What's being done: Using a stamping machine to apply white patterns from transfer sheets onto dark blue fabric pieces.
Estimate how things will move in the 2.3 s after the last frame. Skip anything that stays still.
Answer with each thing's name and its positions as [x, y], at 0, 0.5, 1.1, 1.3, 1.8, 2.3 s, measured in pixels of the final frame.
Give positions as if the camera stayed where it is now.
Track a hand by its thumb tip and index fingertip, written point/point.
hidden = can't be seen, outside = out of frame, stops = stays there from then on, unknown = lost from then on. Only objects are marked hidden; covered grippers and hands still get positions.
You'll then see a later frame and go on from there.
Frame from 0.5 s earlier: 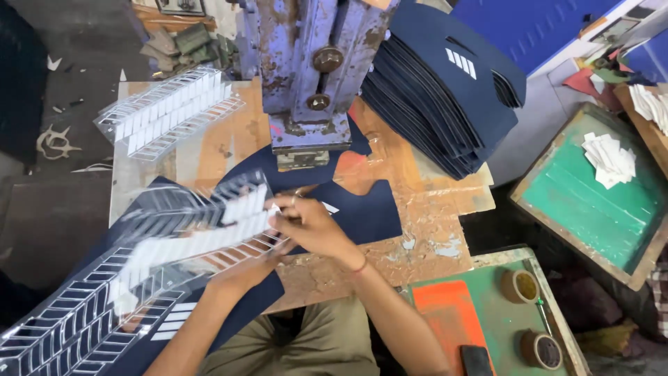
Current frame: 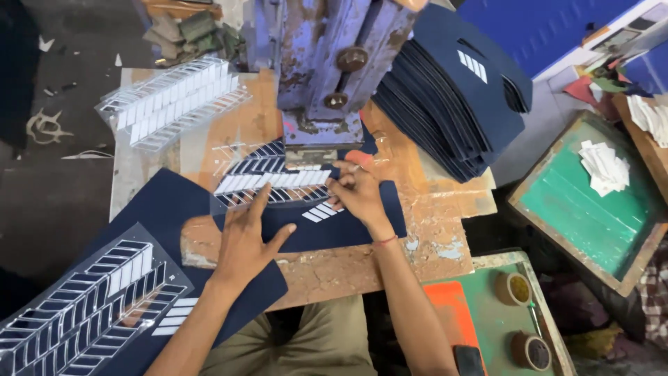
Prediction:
mostly used transfer sheet with few white stripes: [89, 308] [89, 308] [89, 308] [89, 308] [129, 342] hidden
left hand: [293, 231]/[271, 192] [289, 228]/[271, 192] [279, 242]/[269, 195] [162, 257]/[136, 209] [150, 287]/[146, 264] [151, 292]/[92, 251]
right hand: [328, 182]/[332, 166] [328, 180]/[330, 165] [332, 190]/[334, 173] [352, 225]/[354, 213] [166, 271]/[163, 248] outside/[256, 369]

